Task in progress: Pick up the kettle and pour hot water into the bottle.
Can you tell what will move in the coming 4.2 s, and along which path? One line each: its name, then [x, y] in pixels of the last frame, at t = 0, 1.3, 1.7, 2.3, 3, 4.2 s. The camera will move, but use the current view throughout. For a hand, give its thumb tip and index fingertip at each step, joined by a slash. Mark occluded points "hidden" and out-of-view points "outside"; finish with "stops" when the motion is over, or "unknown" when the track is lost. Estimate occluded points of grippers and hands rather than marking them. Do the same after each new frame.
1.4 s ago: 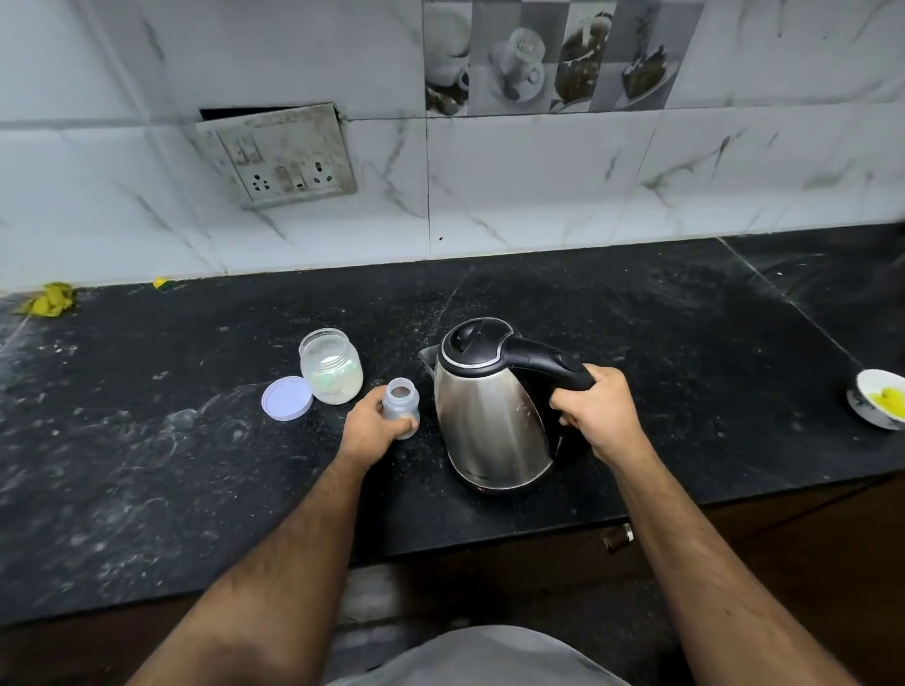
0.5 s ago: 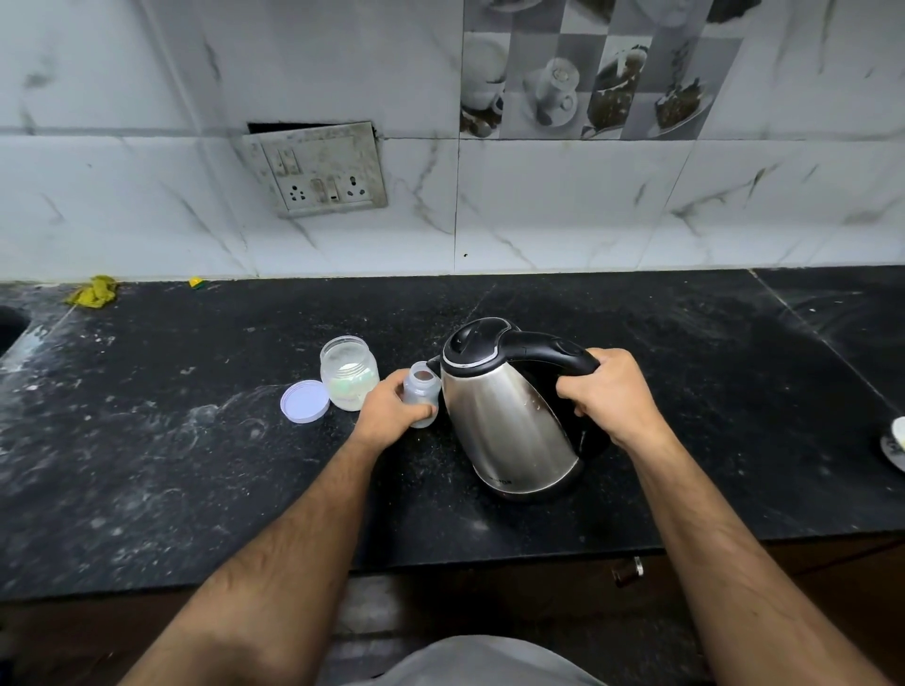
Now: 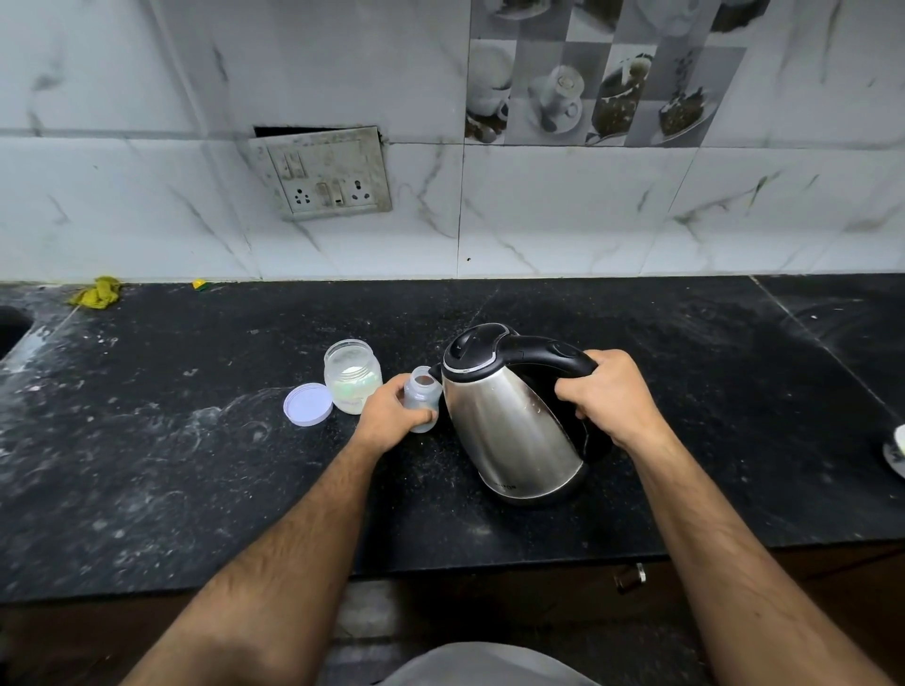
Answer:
left hand: [433, 419]/[427, 387] [424, 429]/[418, 396] [422, 433]/[413, 401] [427, 433]/[416, 402] stops

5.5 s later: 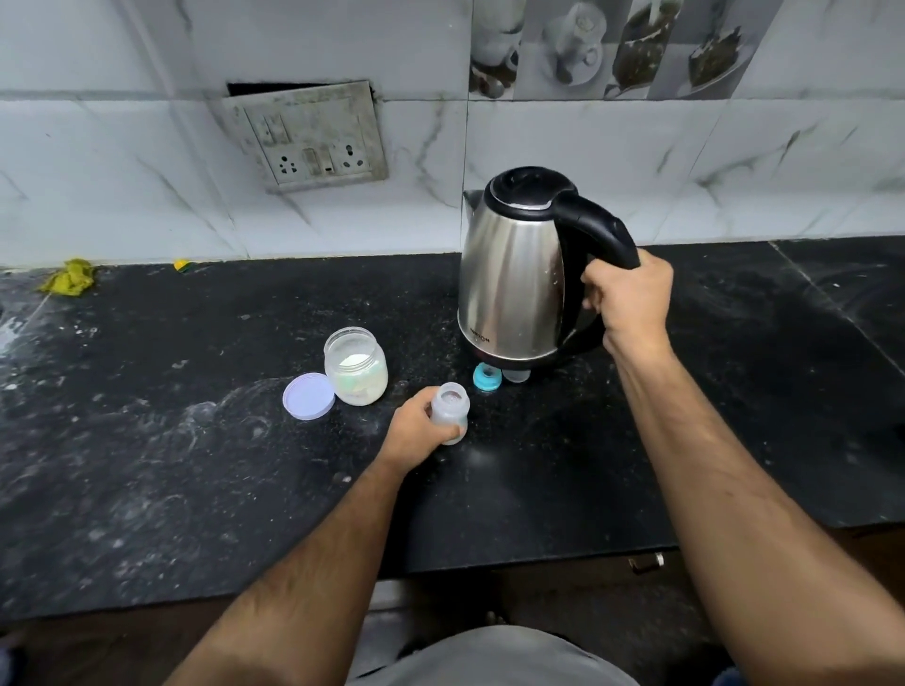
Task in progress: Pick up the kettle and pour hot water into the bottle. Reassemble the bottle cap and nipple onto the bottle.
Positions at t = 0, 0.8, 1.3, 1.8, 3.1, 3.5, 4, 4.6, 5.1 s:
steel electric kettle: [519, 269] [466, 258] [467, 264] stops
blue ring with nipple: [486, 376] [486, 376] [486, 376] [486, 376] [487, 372] [476, 380] [458, 394] stops
right hand: [583, 277]/[597, 279] [508, 256]/[515, 255] [517, 267]/[521, 260] [516, 267]/[515, 256] [488, 381]/[488, 357] [470, 397]/[476, 368] [460, 405]/[451, 380] [442, 411]/[462, 389] [439, 417]/[471, 393]

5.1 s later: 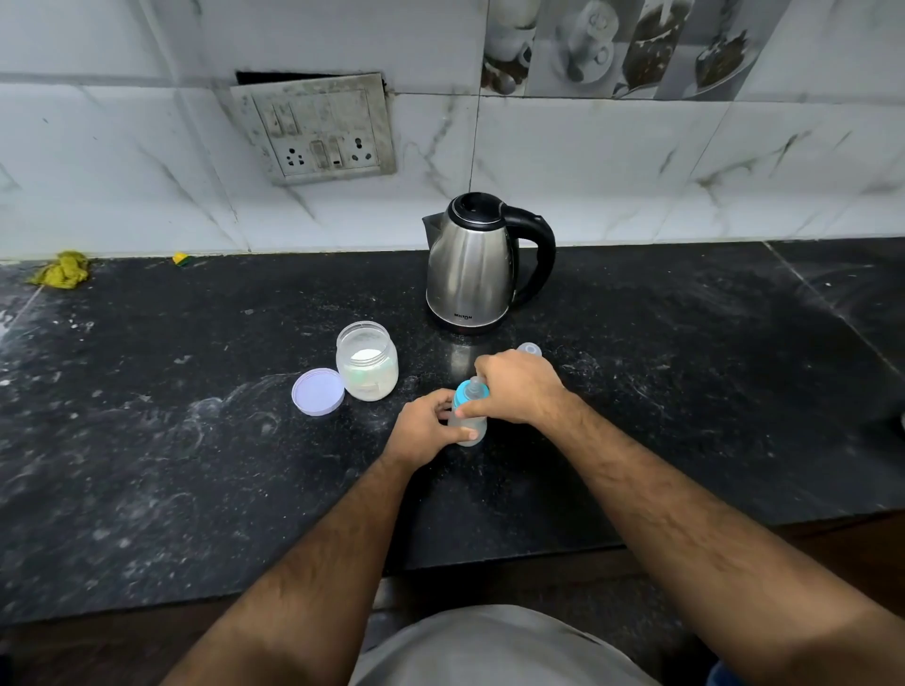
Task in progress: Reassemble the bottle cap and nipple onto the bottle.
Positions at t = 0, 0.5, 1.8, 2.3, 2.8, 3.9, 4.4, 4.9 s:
right hand: [457, 411]/[487, 387] [451, 406]/[485, 388] [464, 422]/[465, 376] [458, 411]/[482, 389] [462, 417]/[468, 391] [456, 404]/[478, 388] [518, 404]/[520, 374] [520, 368]/[541, 335]

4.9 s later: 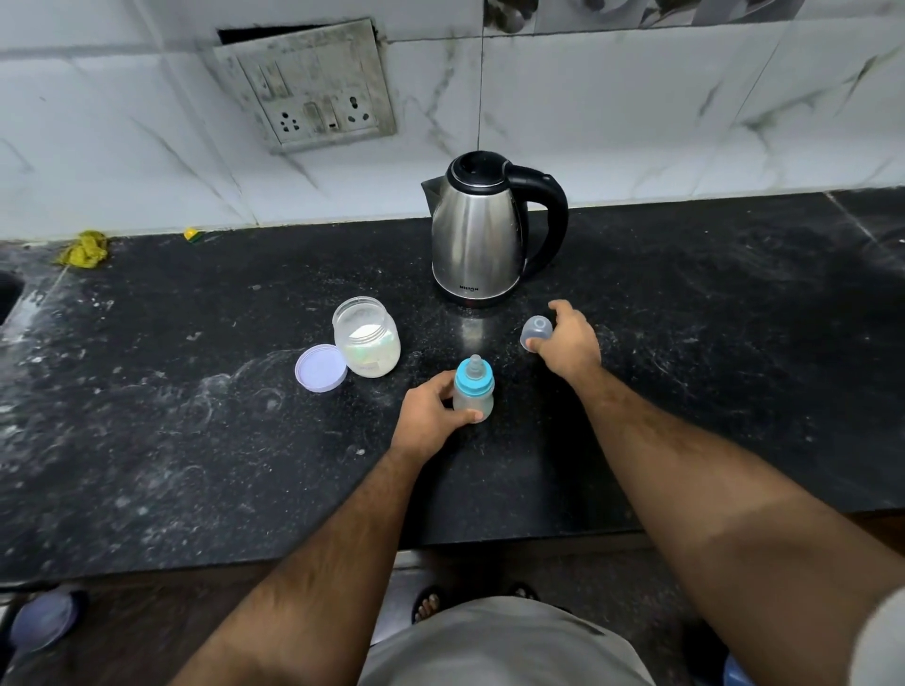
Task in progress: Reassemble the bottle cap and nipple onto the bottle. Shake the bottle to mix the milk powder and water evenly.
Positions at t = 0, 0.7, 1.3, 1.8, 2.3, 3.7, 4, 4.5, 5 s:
translucent baby bottle: [474, 402] [473, 403] [470, 406] [471, 406] [472, 406] [548, 400] [581, 382] [590, 331] [574, 381]
blue ring with nipple: [475, 375] [475, 374] [473, 378] [474, 380] [473, 381] [564, 356] [611, 334] [643, 284] [609, 325]
clear bottle cap: [536, 332] [516, 316] [479, 372] [473, 372] [473, 371] [578, 342] [634, 318] [676, 269] [634, 307]
left hand: [480, 419]/[471, 380] [479, 421]/[469, 378] [474, 416]/[463, 374] [475, 414]/[465, 377] [475, 413]/[467, 380] [489, 467]/[459, 413] [484, 453]/[447, 402] [476, 450]/[444, 407] [475, 450]/[443, 408]
right hand: [529, 343]/[553, 306] [507, 327]/[526, 294] [481, 387]/[481, 350] [474, 388]/[474, 347] [474, 389]/[474, 352] [541, 383]/[584, 318] [593, 355]/[659, 286] [615, 307]/[674, 253] [595, 338]/[641, 278]

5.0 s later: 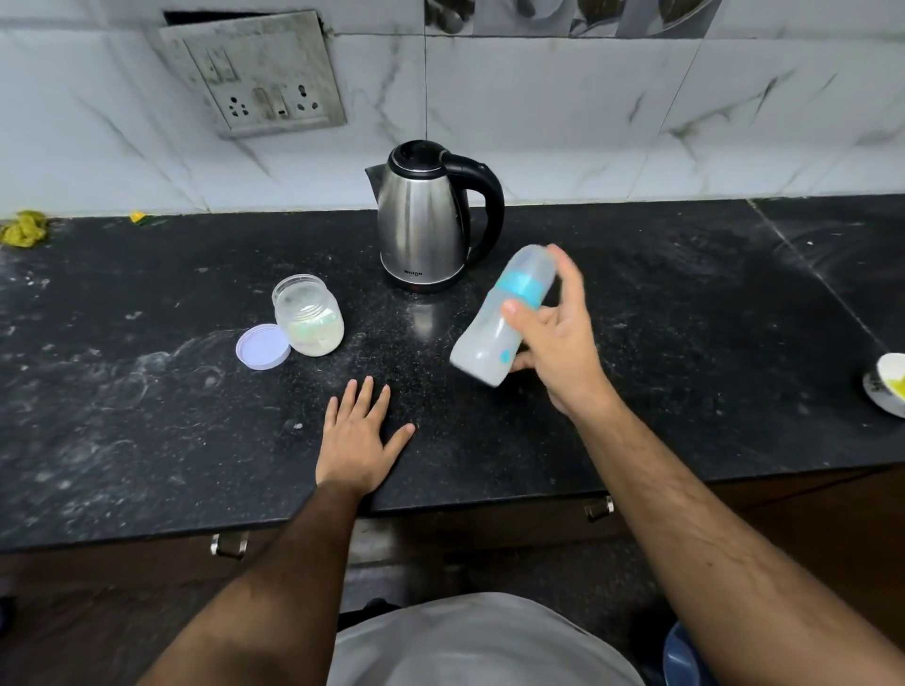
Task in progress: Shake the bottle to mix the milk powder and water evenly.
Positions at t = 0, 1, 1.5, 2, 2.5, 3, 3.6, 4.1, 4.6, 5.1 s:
translucent baby bottle: [489, 342] [488, 345] [501, 335] [496, 347] [475, 376] [495, 340] [488, 348] [509, 324] [492, 354] [477, 361]
blue ring with nipple: [519, 290] [521, 291] [540, 289] [529, 295] [498, 321] [539, 296] [527, 299] [559, 287] [524, 299] [502, 303]
clear bottle cap: [532, 266] [533, 271] [554, 272] [543, 275] [506, 298] [554, 280] [540, 282] [577, 275] [538, 279] [512, 280]
right hand: [505, 300]/[549, 248] [505, 306]/[547, 258] [519, 303]/[561, 263] [516, 304]/[554, 265] [491, 327]/[526, 278] [524, 305]/[563, 272] [514, 306]/[553, 270] [537, 293]/[581, 266] [514, 307]/[552, 267] [494, 309]/[530, 263]

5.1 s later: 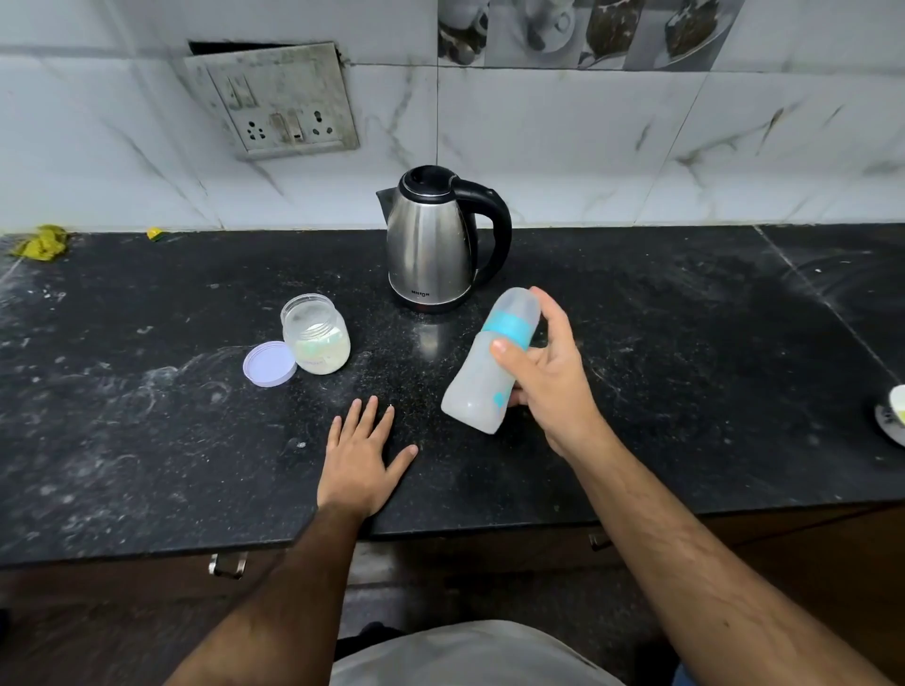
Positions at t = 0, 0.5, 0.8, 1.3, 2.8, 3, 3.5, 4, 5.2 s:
translucent baby bottle: [482, 386] [517, 350] [510, 350] [503, 365] [506, 341] [486, 376] [473, 377] [489, 356] [480, 376]
blue ring with nipple: [508, 330] [565, 308] [557, 311] [542, 315] [555, 301] [514, 318] [503, 318] [530, 308] [508, 320]
clear bottle cap: [518, 307] [582, 295] [576, 297] [556, 298] [573, 288] [525, 297] [513, 297] [544, 292] [520, 298]
right hand: [500, 335]/[536, 290] [548, 314]/[584, 288] [540, 315]/[576, 289] [527, 323]/[564, 288] [536, 309]/[574, 284] [504, 325]/[539, 282] [498, 322]/[530, 281] [517, 313]/[548, 284] [498, 327]/[532, 283]

